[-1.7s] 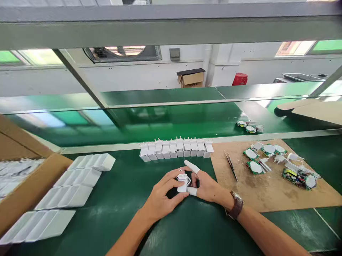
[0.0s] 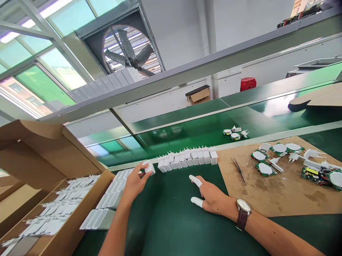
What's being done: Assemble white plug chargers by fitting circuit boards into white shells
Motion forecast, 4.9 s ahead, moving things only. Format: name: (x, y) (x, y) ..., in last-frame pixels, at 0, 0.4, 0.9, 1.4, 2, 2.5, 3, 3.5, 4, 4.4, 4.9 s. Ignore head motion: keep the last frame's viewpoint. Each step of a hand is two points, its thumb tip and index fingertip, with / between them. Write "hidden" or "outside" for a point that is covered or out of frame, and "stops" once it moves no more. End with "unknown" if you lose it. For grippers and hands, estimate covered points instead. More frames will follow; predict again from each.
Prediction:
white plug charger: (149, 169) (156, 167) stops
white charger shell: (136, 174) (136, 174) (134, 167) (176, 185) (179, 186) (179, 189) (180, 190) (174, 185) (177, 189) (177, 188) (179, 185)
circuit board with plug cap: (237, 136) (237, 136) (237, 136) (237, 136) (200, 139) (236, 128) (219, 155) (188, 202) (184, 191) (179, 184) (170, 172)
circuit board with plug cap: (229, 132) (229, 132) (229, 132) (229, 132) (197, 136) (230, 127) hidden hidden hidden hidden hidden
left hand: (152, 170)/(148, 167) (155, 169)/(156, 163) (138, 167)/(137, 171) (181, 187)/(176, 192) (183, 194)/(182, 188) (182, 196)/(183, 185) (183, 196)/(184, 186) (176, 186)/(177, 177) (182, 197)/(180, 176) (179, 198)/(178, 174) (179, 190)/(179, 173)
right hand: (195, 199)/(188, 176) (197, 196)/(188, 177) (196, 197)/(188, 179) (218, 147)/(214, 138) (203, 141)/(203, 137) (243, 130)/(236, 127) (290, 146)/(283, 139) (190, 183)/(185, 182) (201, 200)/(200, 188) (200, 192)/(188, 177) (192, 187)/(181, 171)

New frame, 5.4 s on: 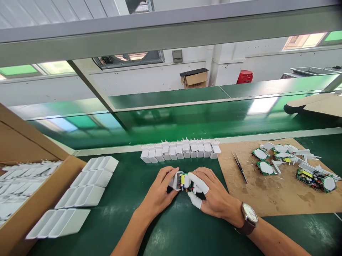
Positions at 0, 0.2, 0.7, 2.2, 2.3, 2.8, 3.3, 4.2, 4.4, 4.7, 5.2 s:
white charger shell: (176, 181) (176, 182) (177, 182) (178, 180) (178, 180) (178, 179) (182, 182) stops
left hand: (176, 184)/(180, 169) (176, 184)/(181, 170) (177, 184)/(182, 170) (178, 181)/(176, 161) (178, 184)/(174, 160) (181, 189)/(168, 158) (181, 189)/(177, 166) (177, 186)/(175, 168) (180, 190)/(169, 162) (184, 193)/(169, 161) (186, 191)/(174, 167)
right hand: (195, 190)/(186, 174) (195, 190)/(185, 174) (195, 189)/(186, 173) (188, 190)/(178, 181) (187, 188)/(176, 180) (188, 185)/(180, 181) (190, 187)/(182, 183) (187, 189)/(180, 179) (190, 188)/(182, 179) (189, 185)/(182, 181) (188, 178)/(182, 174)

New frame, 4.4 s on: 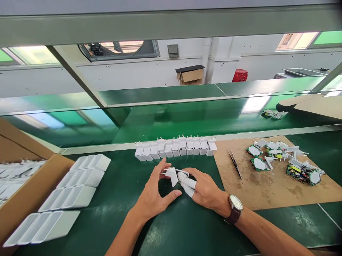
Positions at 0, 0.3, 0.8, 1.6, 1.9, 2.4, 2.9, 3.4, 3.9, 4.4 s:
white charger shell: (180, 177) (179, 177) (180, 179) (182, 180) (182, 180) (182, 182) (181, 181) (148, 151) (128, 154) (144, 151)
bunch of white plug chargers: hidden hidden hidden hidden hidden hidden hidden (139, 184) (139, 184) (156, 158)
left hand: (176, 188)/(165, 159) (180, 190)/(165, 158) (182, 188)/(170, 164) (181, 187)/(180, 178) (181, 190)/(185, 185) (188, 190)/(184, 186) (187, 190)/(182, 188) (159, 160)/(152, 154) (133, 149)/(129, 149) (149, 163)/(150, 140)
right hand: (187, 185)/(178, 176) (185, 182)/(178, 178) (185, 175)/(178, 171) (182, 193)/(182, 163) (180, 196)/(180, 165) (183, 195)/(179, 164) (181, 195)/(180, 164) (183, 184)/(183, 164) (185, 187)/(180, 170) (185, 187)/(179, 170)

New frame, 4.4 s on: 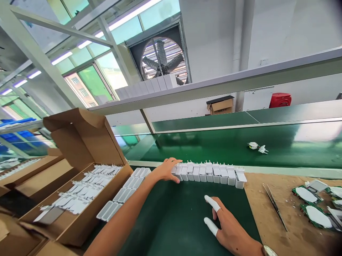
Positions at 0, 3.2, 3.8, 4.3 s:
bunch of white plug chargers: (203, 173) (203, 173) (190, 173) (191, 178)

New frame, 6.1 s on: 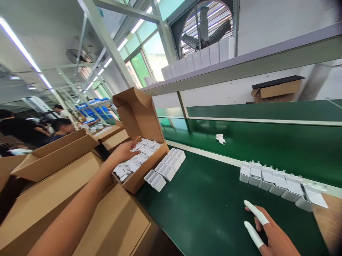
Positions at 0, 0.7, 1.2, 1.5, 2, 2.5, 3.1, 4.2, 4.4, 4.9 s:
circuit board with plug cap: (220, 138) (217, 139) (241, 194) (252, 223) (243, 217) (241, 214) (243, 215) (240, 212) (240, 212) (243, 218)
row of empty white shells: (155, 180) (155, 180) (155, 180) (155, 180) (157, 184) (157, 186) (163, 177) (187, 160) hidden hidden
white charger shell: hidden hidden hidden hidden hidden hidden hidden (195, 159) (193, 163) (210, 175)
left hand: (147, 150)/(142, 145) (221, 141)/(218, 138) (249, 189)/(252, 173) (253, 215)/(263, 193) (159, 189)/(157, 182) (159, 186)/(154, 172) (169, 179)/(165, 169) (196, 161)/(193, 161) (191, 156)/(188, 156) (207, 181)/(205, 182)
right hand: (251, 226)/(244, 206) (258, 232)/(248, 204) (265, 222)/(266, 197) (269, 220)/(266, 199) (253, 224)/(248, 199) (250, 226)/(245, 200) (253, 226)/(246, 200) (249, 225)/(245, 202) (251, 225)/(246, 201) (252, 228)/(241, 199)

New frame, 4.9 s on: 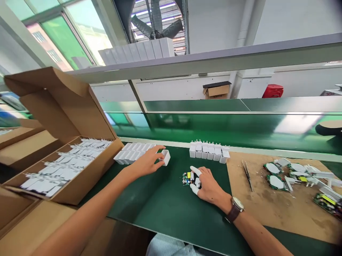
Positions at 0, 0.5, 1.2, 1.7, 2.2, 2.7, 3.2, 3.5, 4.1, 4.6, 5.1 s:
circuit board with plug cap: (189, 178) (195, 176) (191, 169) (191, 170) (192, 171) (192, 170) (193, 171) (190, 171) hidden hidden hidden
white charger shell: (166, 157) (185, 169) (185, 170) (185, 171) (185, 171) (186, 172) (188, 173) stops
left hand: (164, 162)/(162, 164) (186, 175)/(187, 167) (184, 174)/(189, 159) (184, 173)/(190, 160) (185, 174)/(192, 161) (184, 174)/(192, 162) (188, 177)/(193, 163) (187, 178)/(191, 160) (189, 178)/(177, 151) (192, 184)/(185, 156) (187, 173)/(190, 164)
right hand: (196, 184)/(189, 168) (201, 181)/(195, 164) (200, 178)/(195, 162) (201, 180)/(195, 163) (201, 182)/(195, 164) (201, 182)/(195, 162) (198, 179)/(193, 162) (199, 174)/(195, 164) (196, 176)/(188, 170) (197, 178)/(190, 174) (196, 176)/(191, 168)

